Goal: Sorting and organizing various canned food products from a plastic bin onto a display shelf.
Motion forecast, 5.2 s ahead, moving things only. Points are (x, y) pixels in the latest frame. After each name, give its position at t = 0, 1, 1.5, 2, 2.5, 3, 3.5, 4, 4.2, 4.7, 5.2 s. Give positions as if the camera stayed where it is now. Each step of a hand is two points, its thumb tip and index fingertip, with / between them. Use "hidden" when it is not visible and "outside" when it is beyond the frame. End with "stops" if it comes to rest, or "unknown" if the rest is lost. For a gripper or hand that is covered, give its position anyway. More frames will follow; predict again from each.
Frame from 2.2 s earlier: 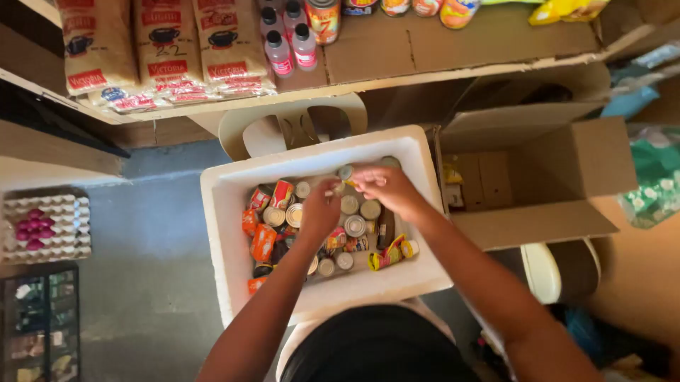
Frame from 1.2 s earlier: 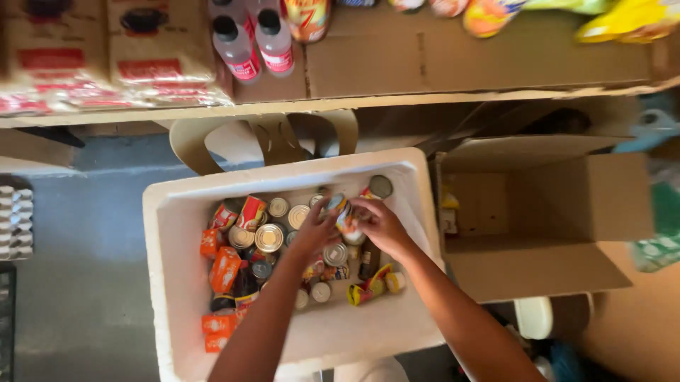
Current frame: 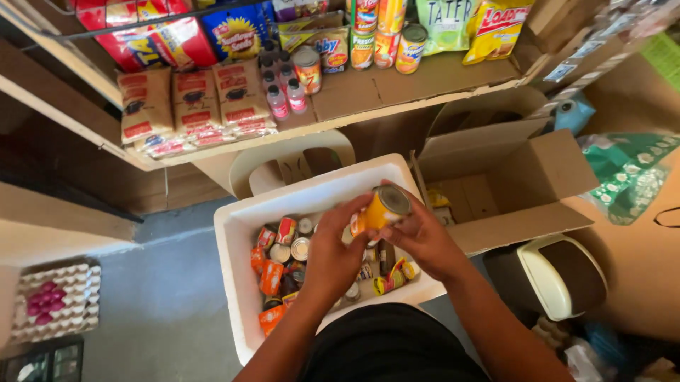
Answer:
yellow Argentina can: (379, 210) (376, 212) (375, 219) (371, 220) (365, 215) (363, 215) (368, 214) (368, 215) (368, 214) (366, 198) (346, 87)
left hand: (371, 234)/(366, 195) (372, 239)/(360, 200) (367, 241)/(357, 200) (364, 232)/(366, 204) (350, 223)/(341, 189) (348, 222)/(346, 192) (356, 230)/(353, 199) (363, 254)/(355, 197) (358, 255)/(354, 196) (360, 214)/(355, 183) (345, 107)/(328, 81)
right hand: (385, 230)/(383, 185) (385, 231)/(379, 182) (366, 245)/(370, 197) (393, 215)/(384, 195) (385, 219)/(382, 196) (380, 220)/(373, 199) (385, 221)/(379, 200) (389, 218)/(378, 200) (388, 219)/(378, 199) (386, 202)/(376, 188) (361, 100)/(360, 78)

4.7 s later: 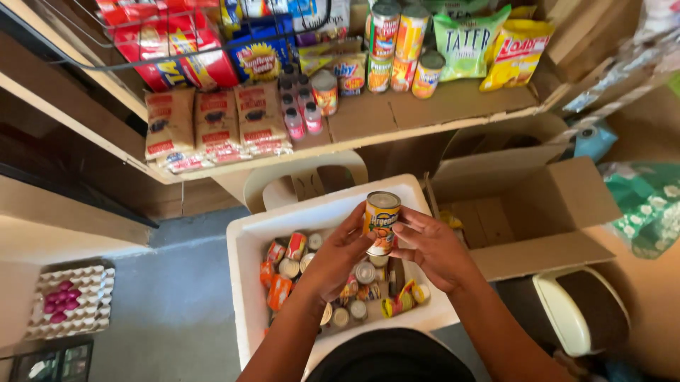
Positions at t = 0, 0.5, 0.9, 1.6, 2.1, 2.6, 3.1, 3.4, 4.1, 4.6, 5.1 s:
yellow Argentina can: (380, 222) (366, 93) (360, 72) (347, 62) (343, 82) stops
large Lucky 7 can: hidden (384, 217) (384, 217) (384, 217) (384, 217) (384, 217) (384, 217) (378, 216) (370, 204) (369, 208) (386, 218)
left hand: (373, 237)/(369, 204) (362, 127)/(347, 101) (353, 117)/(344, 80) (353, 126)/(344, 99) (350, 117)/(341, 101) (354, 204)/(357, 198) (364, 228)/(367, 232) (384, 225)/(370, 211) (368, 224)/(354, 198) (357, 229)/(350, 194) (391, 260)/(359, 188)
right hand: (400, 226)/(390, 210) (379, 121)/(379, 99) (367, 104)/(367, 84) (357, 109)/(356, 86) (366, 101)/(361, 90) (385, 195)/(375, 191) (391, 232)/(389, 232) (376, 234)/(379, 221) (382, 224)/(379, 216) (394, 216)/(374, 206) (422, 207)/(376, 200)

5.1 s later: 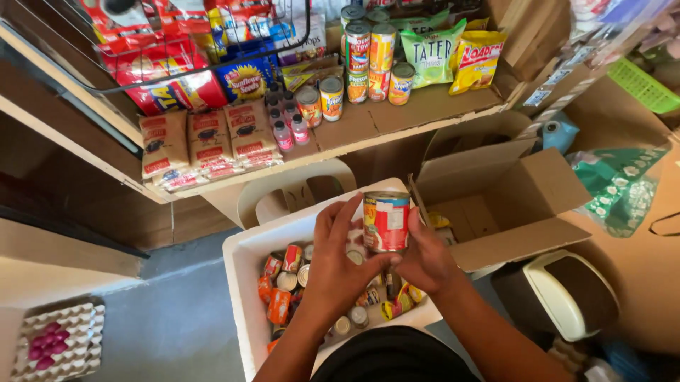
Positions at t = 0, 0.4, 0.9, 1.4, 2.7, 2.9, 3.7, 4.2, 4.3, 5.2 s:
large Lucky 7 can: (386, 221) (373, 226) (368, 227) (365, 226) (391, 243) (393, 244) (388, 239) (393, 234) (393, 234) (383, 216)
left hand: (396, 261)/(358, 195) (389, 258)/(359, 198) (375, 254)/(351, 193) (364, 249)/(351, 200) (380, 273)/(370, 207) (381, 273)/(370, 209) (383, 266)/(367, 204) (391, 265)/(374, 203) (389, 265)/(374, 204) (380, 246)/(353, 190)
right hand: (419, 208)/(374, 207) (401, 207)/(370, 212) (399, 217)/(376, 216) (394, 218)/(366, 217) (427, 220)/(373, 217) (428, 219)/(373, 218) (420, 212)/(368, 218) (419, 208)/(368, 220) (419, 208)/(368, 220) (396, 220)/(381, 205)

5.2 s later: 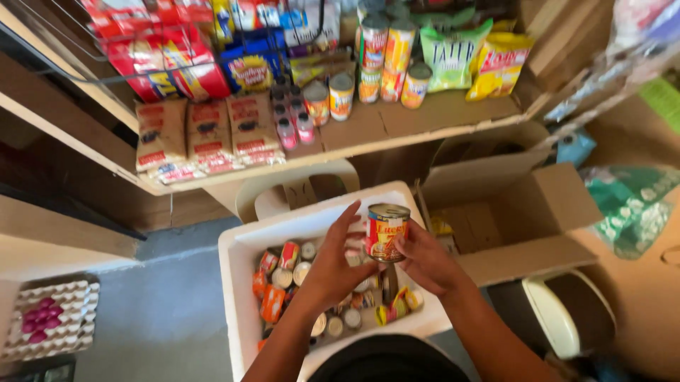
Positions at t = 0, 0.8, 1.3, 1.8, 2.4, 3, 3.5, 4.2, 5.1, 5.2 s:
large Lucky 7 can: (387, 232) (384, 126) (373, 99) (371, 95) (365, 106) stops
flat red Señorita can: (359, 278) (359, 278) (359, 278) (359, 278) (359, 278) (359, 278) (350, 279) (348, 248) (373, 262) (379, 264)
left hand: (381, 267)/(357, 203) (374, 149)/(365, 126) (360, 137)/(352, 103) (374, 139)/(356, 106) (364, 153)/(349, 122) (336, 280)/(334, 271) (356, 290)/(347, 277) (337, 251)/(342, 237) (366, 284)/(366, 251) (371, 288)/(371, 254)
right hand: (400, 238)/(385, 218) (379, 153)/(385, 125) (373, 119)/(382, 90) (382, 129)/(379, 111) (380, 139)/(382, 120) (364, 274)/(362, 268) (353, 289)/(347, 262) (350, 256)/(342, 232) (404, 248)/(378, 250) (407, 250)/(371, 251)

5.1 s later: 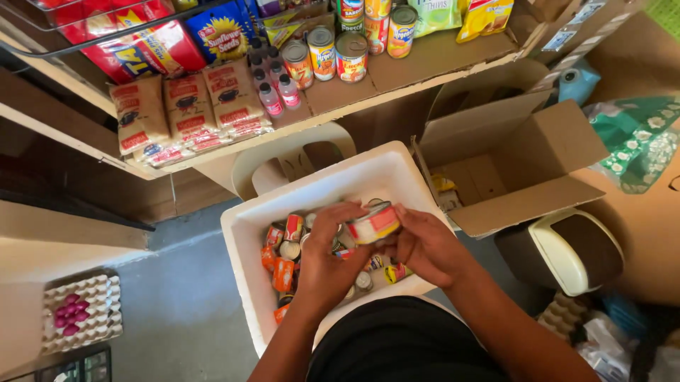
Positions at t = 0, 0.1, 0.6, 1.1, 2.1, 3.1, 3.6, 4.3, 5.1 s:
flat red Señorita can: (374, 224) (380, 225) (377, 228) (386, 235) (376, 231) (375, 227) (376, 228) (383, 235) (390, 238)
left hand: (367, 246)/(363, 212) (373, 249)/(368, 214) (370, 254)/(373, 219) (378, 258)/(377, 221) (376, 252)/(368, 219) (367, 249)/(366, 215) (365, 253)/(367, 218) (384, 255)/(376, 221) (396, 257)/(388, 222)

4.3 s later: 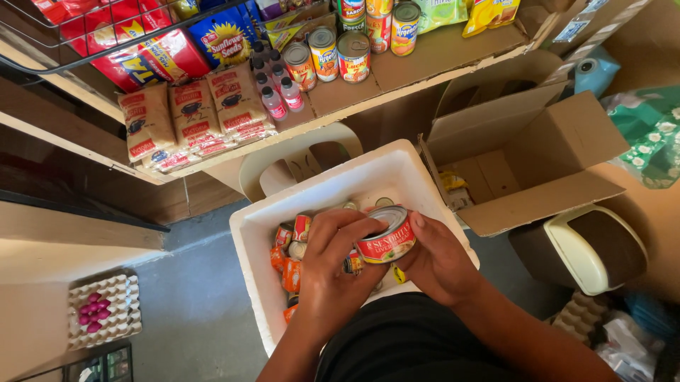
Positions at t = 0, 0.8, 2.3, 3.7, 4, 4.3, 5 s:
flat red Señorita can: (386, 236) (393, 239) (382, 72) (361, 42) (357, 49) hidden hidden
small red, yellow and blue can: hidden hidden (360, 252) (360, 252) (360, 252) (360, 252) (352, 272)
left hand: (387, 256)/(377, 223) (398, 258)/(388, 223) (375, 91)/(360, 61) (353, 80)/(352, 63) (360, 143)/(359, 136) (353, 227)/(352, 222) (354, 278)/(347, 274)
right hand: (419, 213)/(380, 215) (418, 208)/(378, 210) (397, 83)/(380, 51) (387, 62)/(381, 40) (379, 146)/(372, 129) (371, 224)/(363, 219) (357, 277)/(357, 277)

